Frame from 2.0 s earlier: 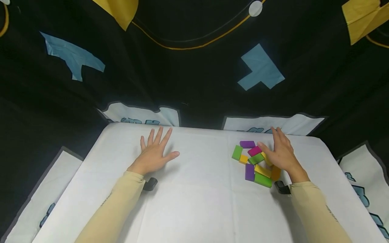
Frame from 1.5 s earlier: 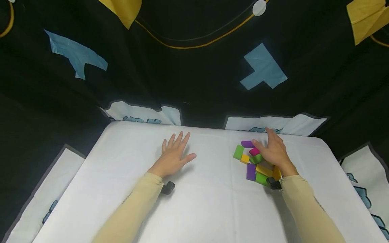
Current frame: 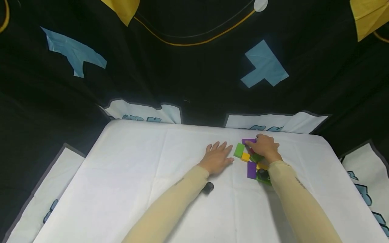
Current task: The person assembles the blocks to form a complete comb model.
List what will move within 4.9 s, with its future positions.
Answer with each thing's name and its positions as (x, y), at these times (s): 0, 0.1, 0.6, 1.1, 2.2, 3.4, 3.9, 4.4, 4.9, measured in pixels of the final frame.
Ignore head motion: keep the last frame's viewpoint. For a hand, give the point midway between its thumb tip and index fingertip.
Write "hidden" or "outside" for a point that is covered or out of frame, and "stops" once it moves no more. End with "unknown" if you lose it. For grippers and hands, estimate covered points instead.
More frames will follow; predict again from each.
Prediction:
green rectangular block: (239, 150) (239, 150) (239, 150) (239, 150) (228, 154) (211, 153) stops
purple rectangular block: (250, 141) (250, 141) (249, 141) (249, 141) (249, 141) (248, 141) (248, 140) (241, 135) (233, 133)
left hand: (228, 151) (228, 151) (233, 148) (236, 150) (224, 153) (208, 152) stops
right hand: (247, 140) (246, 142) (245, 140) (245, 141) (244, 142) (244, 143) (244, 142) (236, 136) (228, 134)

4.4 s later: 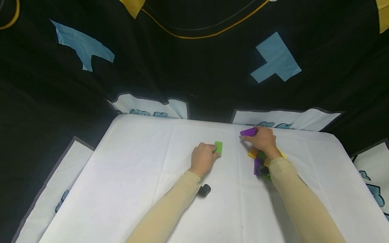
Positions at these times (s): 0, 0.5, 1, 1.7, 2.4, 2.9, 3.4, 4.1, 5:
purple rectangular block: (249, 132) (241, 130) (231, 132) (222, 134) (220, 136) stops
right hand: (244, 133) (235, 131) (227, 132) (218, 134) stops

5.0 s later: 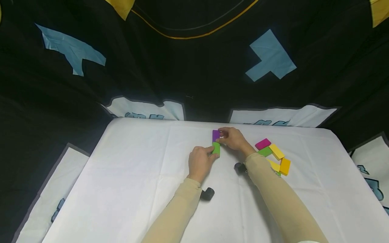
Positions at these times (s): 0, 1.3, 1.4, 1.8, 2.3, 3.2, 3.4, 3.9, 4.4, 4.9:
purple rectangular block: (256, 165) (256, 165) (256, 165) (256, 165) (257, 165) (257, 165) (256, 164) (250, 163) (242, 163) (232, 164)
left hand: (212, 150) (211, 138) (209, 136) (211, 138) stops
right hand: (213, 135) (240, 141) (242, 145) (249, 158) (250, 164) (251, 164) (249, 164) (243, 163) (235, 164) (225, 164)

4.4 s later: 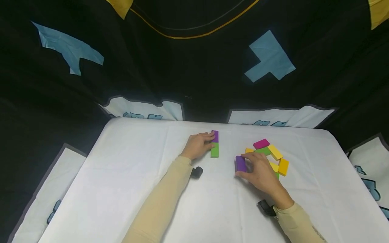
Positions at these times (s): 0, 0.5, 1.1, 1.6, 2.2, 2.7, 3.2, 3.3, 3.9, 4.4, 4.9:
purple rectangular block: (241, 164) (231, 165) (222, 164) (217, 165) stops
right hand: (233, 164) (224, 165) (214, 165) (210, 165) (209, 164) (210, 164) (210, 164) (210, 163) (212, 163) (231, 153) (244, 151)

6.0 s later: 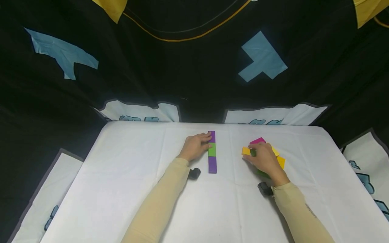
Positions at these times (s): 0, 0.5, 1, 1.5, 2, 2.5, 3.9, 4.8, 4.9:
small yellow square block: (246, 151) (244, 152) (242, 153) (242, 153) (240, 156) (230, 165) (216, 180) (213, 178) (212, 178)
right hand: (241, 151) (238, 152) (235, 152) (235, 152) (233, 156) (223, 165) (209, 180) stops

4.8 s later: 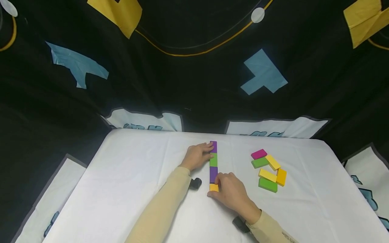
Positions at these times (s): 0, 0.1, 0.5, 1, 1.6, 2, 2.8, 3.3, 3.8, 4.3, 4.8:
right hand: (208, 190) (208, 189) (210, 188) (210, 187) (218, 183) (231, 181) (260, 183) (261, 184) (263, 186) stops

